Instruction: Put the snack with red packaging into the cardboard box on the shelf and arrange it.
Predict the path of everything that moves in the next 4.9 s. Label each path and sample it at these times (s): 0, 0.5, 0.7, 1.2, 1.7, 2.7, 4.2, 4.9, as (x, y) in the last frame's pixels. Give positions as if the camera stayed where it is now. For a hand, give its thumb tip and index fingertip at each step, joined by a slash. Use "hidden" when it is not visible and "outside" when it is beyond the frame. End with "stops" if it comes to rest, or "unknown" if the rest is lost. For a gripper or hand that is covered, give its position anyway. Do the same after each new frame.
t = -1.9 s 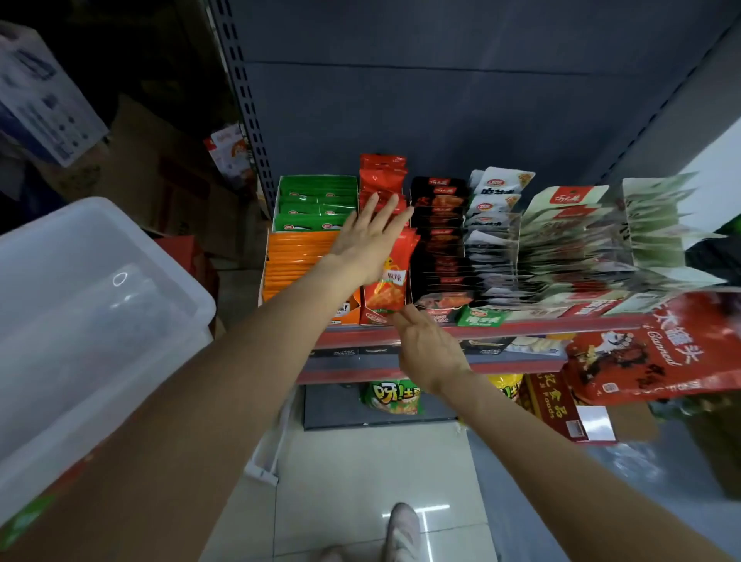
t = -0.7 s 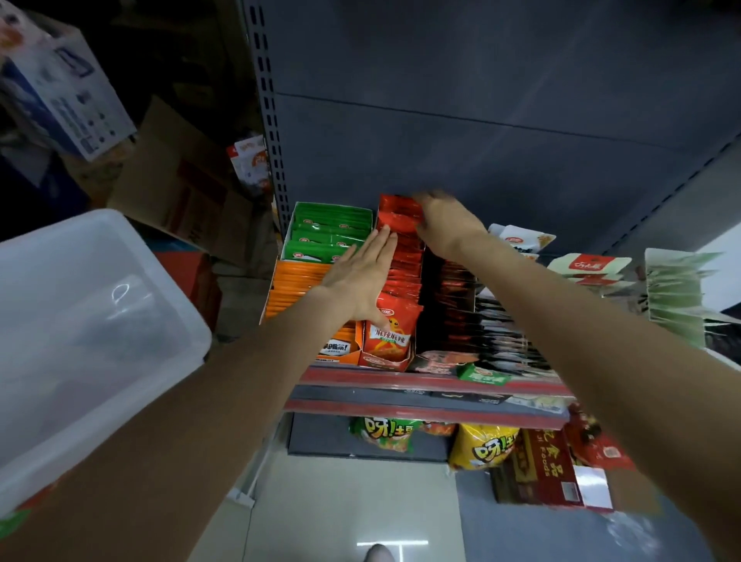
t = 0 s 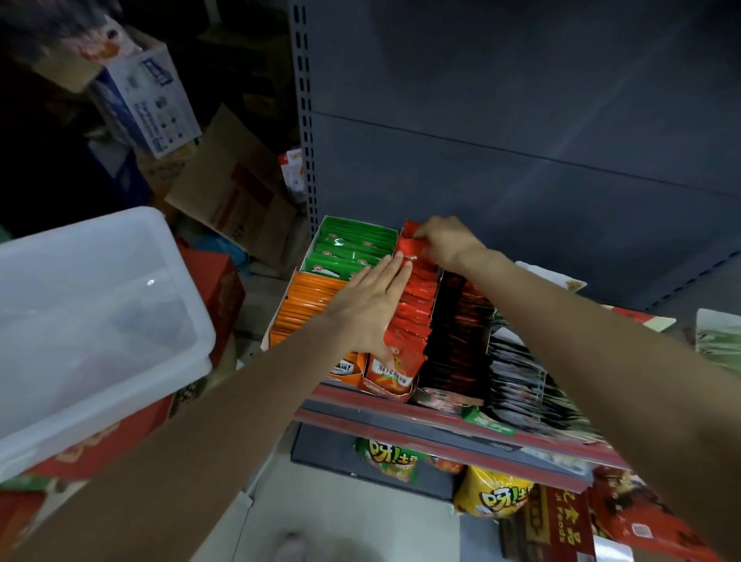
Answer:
row of red snack packets: (410, 304) (410, 308) (407, 307) (408, 307) (410, 306) (407, 289) stops
left hand: (396, 363)/(406, 253) (422, 331)/(413, 250) (418, 297)/(412, 248) (410, 287)/(404, 247) (397, 339)/(404, 277) (453, 376)/(472, 326) (447, 386)/(484, 317) (456, 383)/(469, 355)
right hand: (421, 247)/(412, 241) (430, 256)/(415, 221) (436, 253)/(435, 220) (439, 278)/(430, 251) (443, 337)/(426, 286) (453, 457)/(452, 407) (472, 433)/(466, 384) (494, 354)/(486, 327)

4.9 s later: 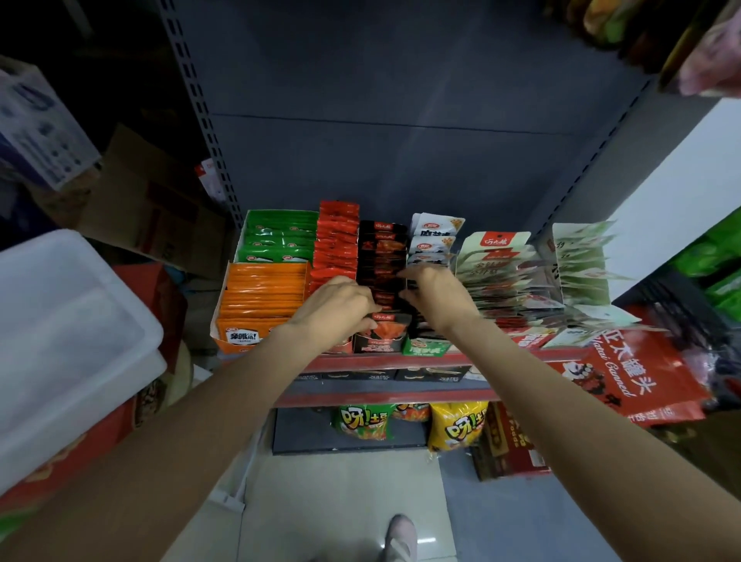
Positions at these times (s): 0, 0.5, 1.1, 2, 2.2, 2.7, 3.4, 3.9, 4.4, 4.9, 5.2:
left hand: (380, 317)/(388, 294) (373, 314)/(377, 294) (392, 318)/(373, 245) (390, 281)/(373, 231) (387, 278)/(368, 230) (396, 284)/(367, 231) (376, 269)/(377, 232) (384, 321)/(374, 245) (390, 320)/(377, 250) (384, 326)/(381, 253) (419, 340)/(431, 290)
right hand: (406, 288)/(398, 270) (398, 280)/(386, 281) (429, 287)/(407, 244) (412, 238)/(402, 223) (393, 237)/(385, 210) (386, 236)/(376, 240) (412, 259)/(396, 228) (398, 297)/(399, 256) (405, 300)/(401, 256) (394, 314)/(399, 266) (460, 361)/(453, 350)

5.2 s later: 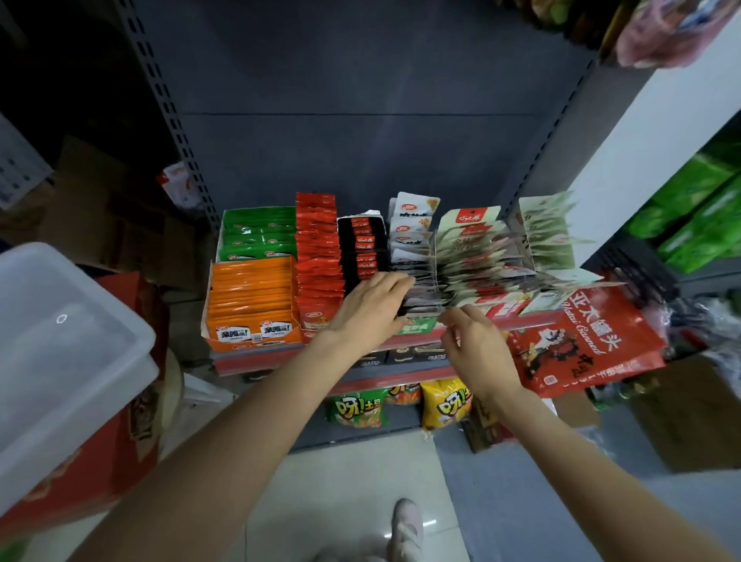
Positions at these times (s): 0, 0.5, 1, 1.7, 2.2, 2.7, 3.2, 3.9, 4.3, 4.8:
row of white and green snack packets: (415, 262) (417, 258) (419, 256) (422, 261) (421, 259) (421, 263) (419, 264) (421, 275) stops
left hand: (408, 313)/(415, 266) (413, 295)/(425, 267) (420, 292)/(420, 262) (410, 291)/(425, 247) (407, 298)/(422, 234) (419, 308)/(422, 270) (403, 328)/(422, 312) (398, 301)/(411, 284) (400, 310)/(418, 263) (420, 312)/(436, 253)
right hand: (448, 328)/(441, 320) (439, 356)/(429, 309) (436, 344)/(422, 309) (452, 354)/(428, 310) (447, 296)/(449, 256) (436, 300)/(426, 279) (434, 285)/(420, 279) (436, 285)/(423, 272) (435, 277)/(418, 276) (451, 346)/(424, 323)

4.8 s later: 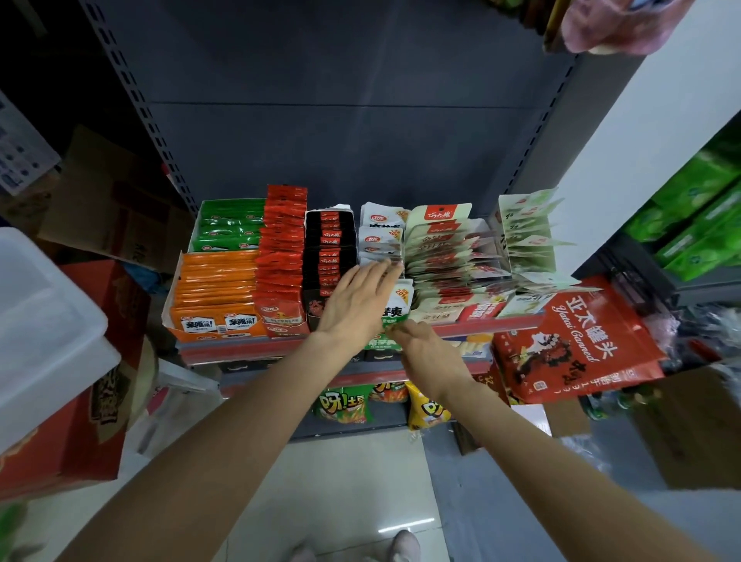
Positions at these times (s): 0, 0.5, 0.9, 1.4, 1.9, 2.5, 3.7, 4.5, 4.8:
row of white and green snack packets: (383, 275) (382, 260) stops
left hand: (380, 311)/(396, 251) (380, 296)/(382, 239) (374, 284)/(379, 230) (374, 286)/(383, 247) (373, 304)/(379, 286) (379, 298)/(387, 281) (352, 277)/(375, 258) (377, 285)/(404, 244) (368, 266)/(393, 222)
right hand: (409, 347)/(385, 322) (408, 336)/(387, 309) (399, 333)/(383, 300) (400, 337)/(381, 311) (401, 261)/(390, 250) (394, 271)/(379, 246) (407, 243)/(376, 225) (401, 342)/(378, 305) (402, 337)/(379, 310)

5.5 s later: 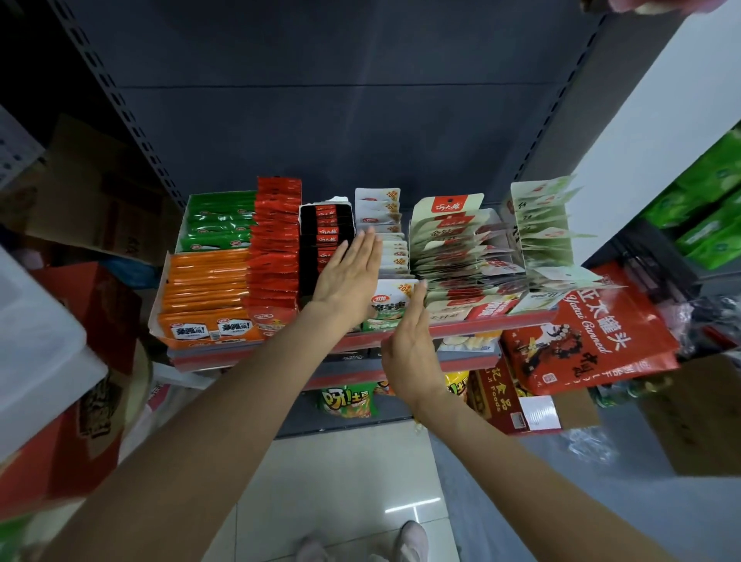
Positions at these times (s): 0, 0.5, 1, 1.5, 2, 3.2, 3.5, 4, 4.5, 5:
left hand: (375, 302)/(376, 229) (390, 310)/(389, 234) (383, 303)/(366, 215) (386, 300)/(370, 216) (386, 298)/(375, 222) (385, 294)/(364, 214) (383, 294)/(375, 210) (377, 291)/(373, 215) (370, 296)/(364, 240) (367, 301)/(374, 250)
right hand: (394, 336)/(414, 285) (402, 312)/(409, 291) (401, 212)/(379, 195) (389, 206)/(373, 170) (387, 218)/(380, 222) (385, 225)/(380, 226) (398, 215)/(371, 189) (404, 220)/(384, 205) (395, 280)/(397, 262) (420, 309)/(405, 278)

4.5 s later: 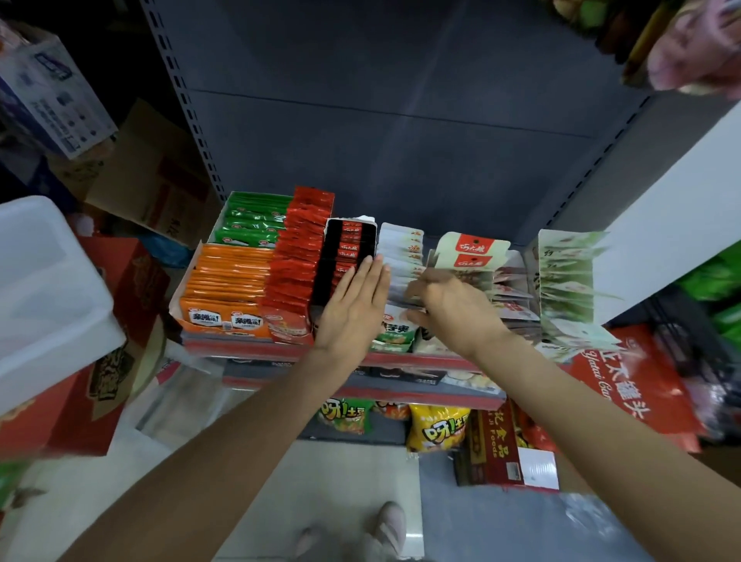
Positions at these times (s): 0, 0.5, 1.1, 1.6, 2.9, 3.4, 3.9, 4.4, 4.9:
row of pale green packets with red labels: (460, 290) (460, 290) (460, 290) (460, 290) (473, 297) (470, 293) (466, 290) (471, 295) (465, 295)
left hand: (377, 316)/(381, 260) (373, 319)/(389, 272) (378, 325)/(379, 251) (369, 291)/(381, 241) (479, 356)/(475, 291) (480, 316)/(476, 299) (447, 323)/(474, 289) (434, 337)/(466, 292) (427, 356)/(460, 336)
right hand: (403, 305)/(409, 287) (424, 338)/(414, 304) (386, 327)/(424, 267) (392, 301)/(412, 266) (506, 324)/(498, 300) (492, 383)/(477, 337) (481, 382)/(464, 341) (522, 341)/(503, 324) (491, 321)/(483, 301)

